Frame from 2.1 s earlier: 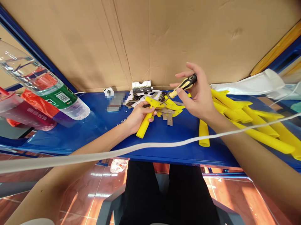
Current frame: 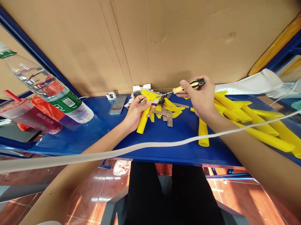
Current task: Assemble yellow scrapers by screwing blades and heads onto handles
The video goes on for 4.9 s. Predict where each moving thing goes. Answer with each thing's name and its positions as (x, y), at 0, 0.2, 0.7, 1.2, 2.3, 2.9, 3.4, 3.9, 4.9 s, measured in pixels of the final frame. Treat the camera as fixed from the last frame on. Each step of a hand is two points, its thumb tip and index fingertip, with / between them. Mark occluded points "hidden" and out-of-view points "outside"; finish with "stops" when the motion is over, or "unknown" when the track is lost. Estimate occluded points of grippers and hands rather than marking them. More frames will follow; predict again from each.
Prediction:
black and yellow screwdriver: (185, 88) (187, 85) (182, 87) (181, 87) (177, 89) (176, 94) (176, 97) (175, 99) (179, 91)
right hand: (180, 79)/(191, 82) (186, 74)/(192, 82) (182, 78)/(188, 82) (177, 82)/(188, 82) (171, 86)/(180, 85) (169, 97)/(171, 94) (170, 99)/(170, 98) (170, 98)/(170, 102) (171, 95)/(175, 91)

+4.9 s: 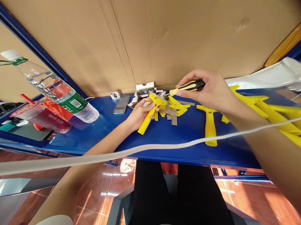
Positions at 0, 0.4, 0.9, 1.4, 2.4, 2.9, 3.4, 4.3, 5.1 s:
yellow scraper: (150, 114) (151, 115) (151, 114) (159, 119) (160, 118) (171, 113) (177, 114) (157, 118) (159, 120)
black and yellow screwdriver: (183, 88) (184, 87) (181, 80) (175, 93) (181, 91) (179, 93) (177, 94) (179, 91) (193, 91)
left hand: (158, 105)/(152, 101) (160, 106)/(154, 102) (158, 104)/(155, 101) (165, 111)/(167, 107) (162, 102)/(164, 106) (163, 102)/(163, 104) (163, 103)/(160, 104) (162, 107)/(166, 105) (166, 109)/(164, 109)
right hand: (176, 92)/(180, 88) (177, 89)/(182, 87) (176, 82)/(188, 83) (164, 102)/(175, 104) (163, 105)/(178, 102) (163, 102)/(177, 102) (162, 105)/(175, 103) (171, 94)/(183, 99) (186, 91)/(192, 92)

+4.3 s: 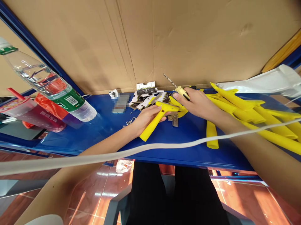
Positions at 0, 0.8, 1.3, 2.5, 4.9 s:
black and yellow screwdriver: (181, 92) (196, 92) (196, 94) (192, 91) hidden
left hand: (163, 107)/(167, 106) (167, 110)/(165, 110) (168, 111)/(165, 111) (170, 113)/(164, 113) (169, 111)/(162, 112)
right hand: (173, 95)/(184, 100) (189, 92)/(194, 94) (187, 98)/(193, 95) (184, 93)/(188, 89) unknown

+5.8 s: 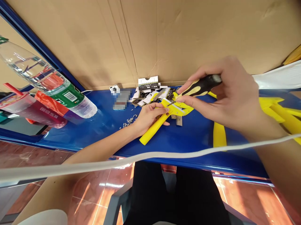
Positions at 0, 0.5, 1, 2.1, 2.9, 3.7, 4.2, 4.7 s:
black and yellow screwdriver: (194, 89) (198, 85) (193, 85) hidden (194, 84) (199, 79) (192, 84) (197, 85)
right hand: (181, 96)/(188, 82) (182, 94)/(195, 75) (182, 103)/(191, 80) unknown

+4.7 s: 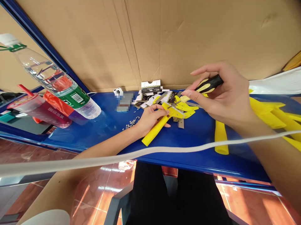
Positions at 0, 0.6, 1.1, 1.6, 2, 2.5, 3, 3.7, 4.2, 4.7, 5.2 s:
yellow scraper: (161, 124) (160, 123) (160, 122) (159, 122) (159, 123) (151, 112) (145, 102) (155, 110) (147, 117) (166, 97) (191, 77)
black and yellow screwdriver: (198, 89) (198, 90) (193, 92) (193, 93) (197, 95) (185, 95) (198, 79) (189, 90) (188, 95) (211, 82) (240, 72)
left hand: (173, 111)/(164, 111) (171, 110)/(162, 110) (171, 110)/(163, 111) (170, 109)/(160, 109) (172, 109)/(159, 109) (163, 96)/(150, 96) (150, 84)/(143, 90) (163, 93)/(158, 97) (158, 104)/(164, 102) (180, 69)/(167, 81) (159, 89)/(153, 83)
right hand: (182, 96)/(191, 73) (183, 95)/(197, 87) (186, 97)/(189, 89) (181, 95)/(190, 89) (184, 91)/(193, 94) (177, 98)/(185, 98) (193, 76)/(195, 97) (192, 78)/(182, 98) (177, 91)/(177, 105) (195, 76)/(197, 91) (211, 73)/(229, 75)

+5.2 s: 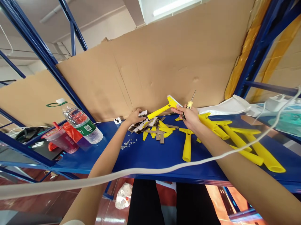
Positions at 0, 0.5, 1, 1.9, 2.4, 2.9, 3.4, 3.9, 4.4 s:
yellow scraper: (164, 109) (165, 110) (163, 109) (166, 110) (157, 122) (155, 126) (159, 127) (155, 128) (154, 127)
black and yellow screwdriver: (190, 105) (189, 107) (190, 106) (189, 106) (181, 108) (174, 112) (177, 109) (173, 111) (171, 115)
black and white cardboard sleeve: (142, 114) (137, 108) (152, 116) (160, 119) (161, 120) (160, 118) (163, 119) (160, 114) (158, 112)
left hand: (147, 117)/(143, 113) (141, 110)/(136, 108) (146, 109)/(150, 114) (158, 122)/(157, 119) (161, 120)/(160, 120) (159, 117)/(159, 117) (164, 122)/(165, 126) (158, 118)/(160, 121) (154, 114)/(158, 121)
right hand: (175, 106)/(185, 107) (176, 108)/(184, 109) (174, 104)/(185, 108) (174, 104)/(180, 103) (167, 110)/(172, 110) (162, 113)/(168, 113) (164, 111)/(172, 111) (163, 109)/(170, 115) (162, 110)/(167, 117)

